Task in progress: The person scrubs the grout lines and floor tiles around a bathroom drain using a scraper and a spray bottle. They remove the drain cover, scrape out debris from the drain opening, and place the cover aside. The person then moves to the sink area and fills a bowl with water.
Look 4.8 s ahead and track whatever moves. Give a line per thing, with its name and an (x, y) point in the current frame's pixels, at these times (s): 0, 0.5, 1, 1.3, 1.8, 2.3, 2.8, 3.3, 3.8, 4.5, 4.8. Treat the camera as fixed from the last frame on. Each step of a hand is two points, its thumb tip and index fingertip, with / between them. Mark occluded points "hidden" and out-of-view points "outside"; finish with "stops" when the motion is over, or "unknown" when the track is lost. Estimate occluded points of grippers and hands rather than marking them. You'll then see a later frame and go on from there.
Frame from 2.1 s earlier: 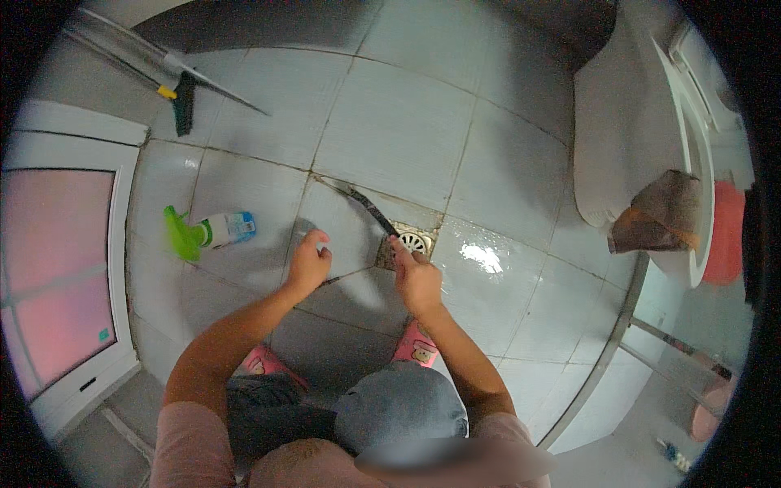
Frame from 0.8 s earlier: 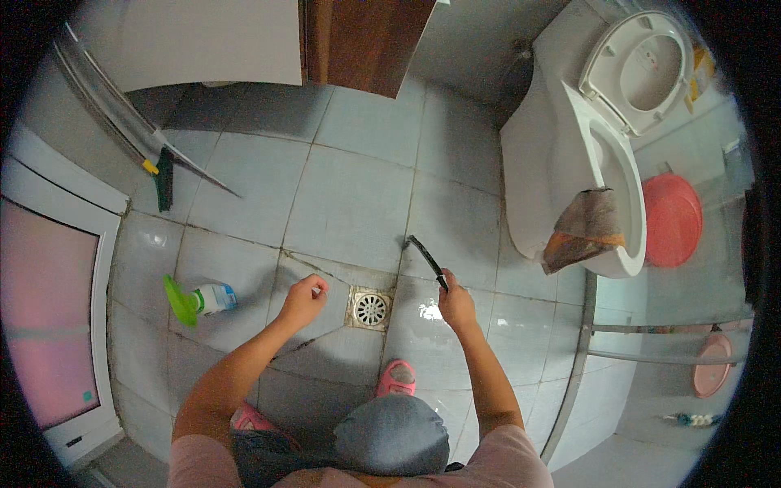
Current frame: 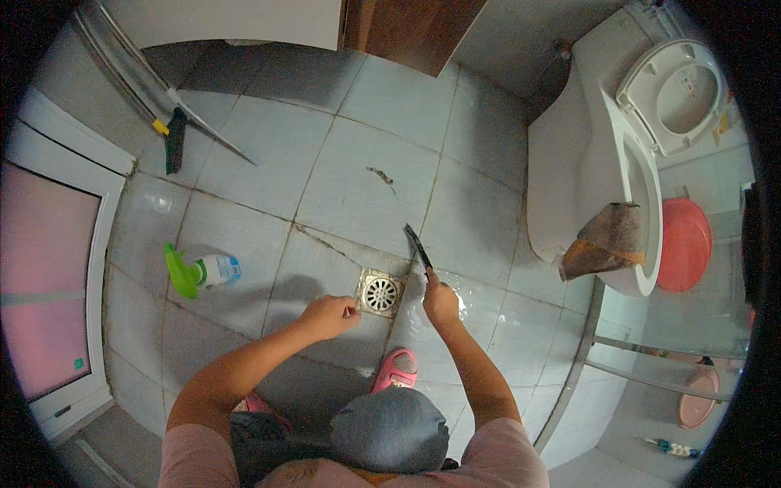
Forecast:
black crevice brush: (426, 262) (405, 217) (301, 200) (364, 201) (388, 269) (372, 334) (379, 328) (390, 317) (413, 332) (379, 349) (411, 346)
clump of hair and grime: (382, 176) (382, 173) (291, 175) (283, 177) stops
left hand: (354, 315)/(351, 314) (360, 339)/(360, 337) (271, 368)/(269, 363) (259, 388)/(260, 383) (270, 394)/(273, 393) (358, 437)/(370, 420) (415, 438)/(421, 418) (425, 440)/(430, 422) (425, 441)/(431, 422) (377, 388)/(373, 385) (379, 400)/(376, 396)
right hand: (430, 286)/(431, 270) (407, 235)/(410, 221) (317, 228)/(312, 205) (360, 228)/(371, 205) (391, 290)/(395, 275) (386, 357)/(383, 334) (400, 350)/(391, 329) (412, 338)/(400, 320) (423, 360)/(422, 338) (376, 382)/(378, 375) (418, 360)/(425, 355)

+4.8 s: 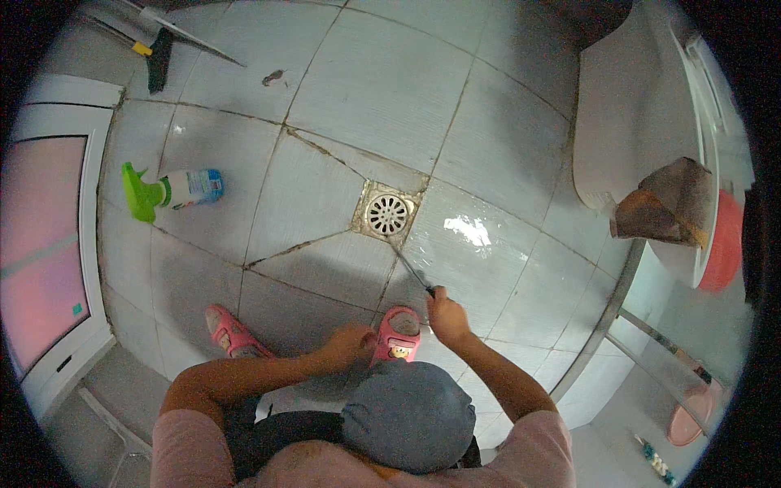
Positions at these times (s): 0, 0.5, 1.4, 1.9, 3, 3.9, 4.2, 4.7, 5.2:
black crevice brush: (422, 282) (432, 265) (432, 211) (435, 217) (444, 223) (407, 250) (405, 248) (382, 259) (426, 263)
left hand: (376, 345)/(374, 339) (406, 392)/(425, 371) (418, 393)/(438, 378) (411, 388)/(427, 373) (412, 389)/(426, 374) (417, 393)/(431, 379) stops
right hand: (428, 301)/(437, 295) (448, 281)/(450, 273) (447, 228)/(451, 224) (452, 232)/(453, 225) (449, 246)/(455, 242) (413, 277)/(420, 276) (414, 269)/(420, 267) (392, 269)/(400, 270) (430, 278)/(435, 273)

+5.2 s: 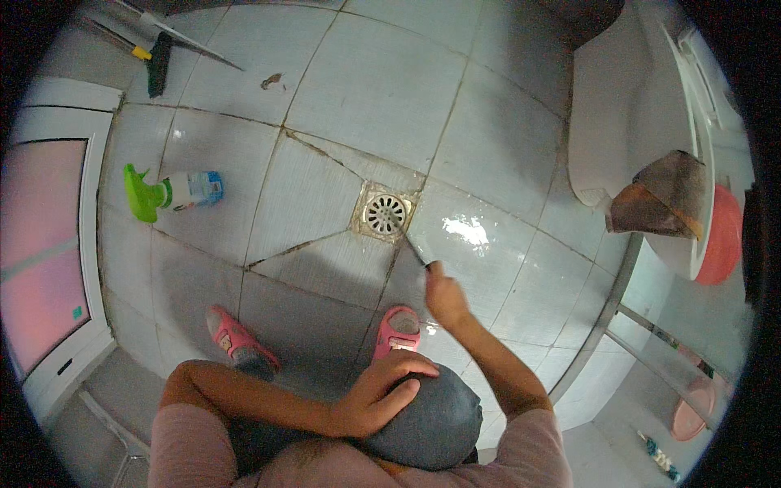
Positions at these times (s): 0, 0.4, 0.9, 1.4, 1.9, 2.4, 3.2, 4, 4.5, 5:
black crevice brush: (425, 262) (434, 253) (450, 209) (447, 210) (449, 207) (450, 198) (427, 238) (433, 191) (450, 198) (450, 228)
right hand: (429, 277)/(433, 272) (440, 260)/(435, 269) (437, 221)/(432, 225) (434, 217)/(431, 217) (432, 215)/(429, 216) (435, 206)/(431, 211) (429, 259)/(427, 257) (418, 202)/(416, 198) (431, 204)/(431, 208) (428, 227)/(427, 229)

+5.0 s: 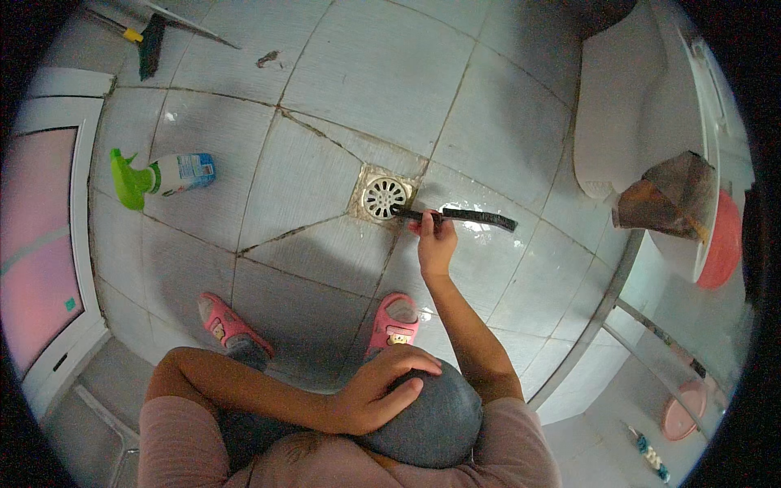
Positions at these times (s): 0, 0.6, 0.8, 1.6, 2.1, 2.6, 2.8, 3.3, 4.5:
black crevice brush: (449, 215) (433, 216) (414, 244) (398, 241) (423, 237) (454, 244) (458, 248) (455, 249) (421, 246)
round metal drain cover: (384, 198) (384, 198) (384, 198) (384, 198) (384, 198) (385, 200) (385, 199) (370, 197) (353, 193)
left hand: (418, 384)/(435, 372) (414, 368)/(427, 361) (397, 321)/(402, 324) (407, 332)/(407, 336) (380, 285)/(384, 280) (367, 193)/(374, 186) (371, 189)/(371, 186) (349, 194)/(349, 188) (360, 205)/(349, 175)
right hand: (426, 213)/(425, 215) (426, 233)/(428, 241) (422, 263)/(426, 265) (399, 255)/(405, 261) (431, 252)/(433, 251) (455, 264)/(451, 265) (458, 266)/(455, 268) (456, 264)/(453, 267) (421, 265)/(425, 250)

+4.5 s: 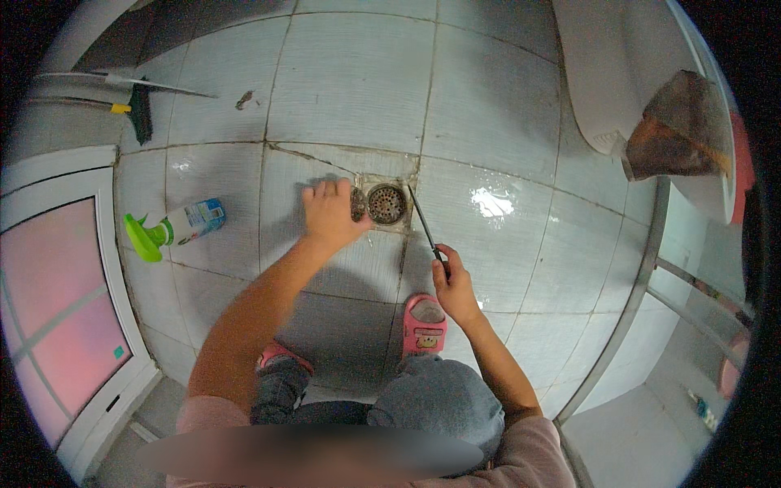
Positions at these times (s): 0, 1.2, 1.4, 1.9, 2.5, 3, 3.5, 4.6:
black crevice brush: (432, 243) (339, 231) (338, 232) (311, 235) (330, 225) (317, 232) (332, 241) (338, 220)
round metal drain cover: (353, 205) (304, 252) stops
left hand: (365, 214)/(347, 188) (283, 372)/(287, 370) (288, 394)/(292, 394) (333, 362)/(335, 361) (343, 364)/(344, 361) (348, 362)/(347, 359) (341, 365)/(341, 360) (331, 362)/(332, 358)
right hand: (435, 263)/(438, 247) (356, 248)/(351, 232) (358, 244)/(351, 228) (340, 245)/(322, 231) (357, 244)/(339, 222) (347, 249)/(324, 226) (364, 256)/(341, 235) (379, 231)/(349, 218)

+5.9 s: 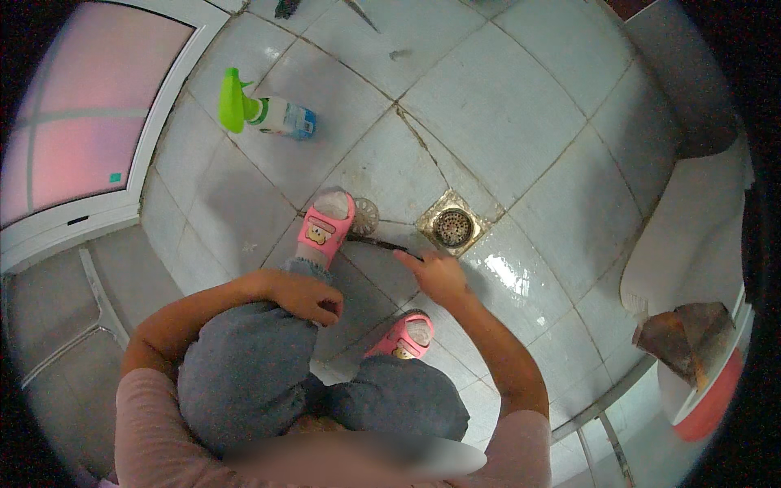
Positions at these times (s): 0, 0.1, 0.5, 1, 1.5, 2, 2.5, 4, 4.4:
black crevice brush: (393, 246) (389, 237) (395, 225) (395, 219) (474, 258) (492, 223) (472, 266) (458, 278) (458, 267)
left hand: (336, 324)/(333, 319) (335, 323)/(332, 319) (329, 323)/(327, 318) (333, 327)/(329, 322) (328, 321)/(326, 318) (330, 324)/(326, 322) (292, 315)/(290, 317) (231, 365)/(236, 319) (235, 362)/(250, 324)
right hand: (419, 267)/(398, 251) (416, 254)/(395, 242) (424, 236)/(399, 230) (429, 233)/(410, 222) (487, 286)/(483, 268) (513, 239)/(501, 225) (478, 283)/(480, 265) (456, 297)/(462, 285) (448, 298)/(463, 281)

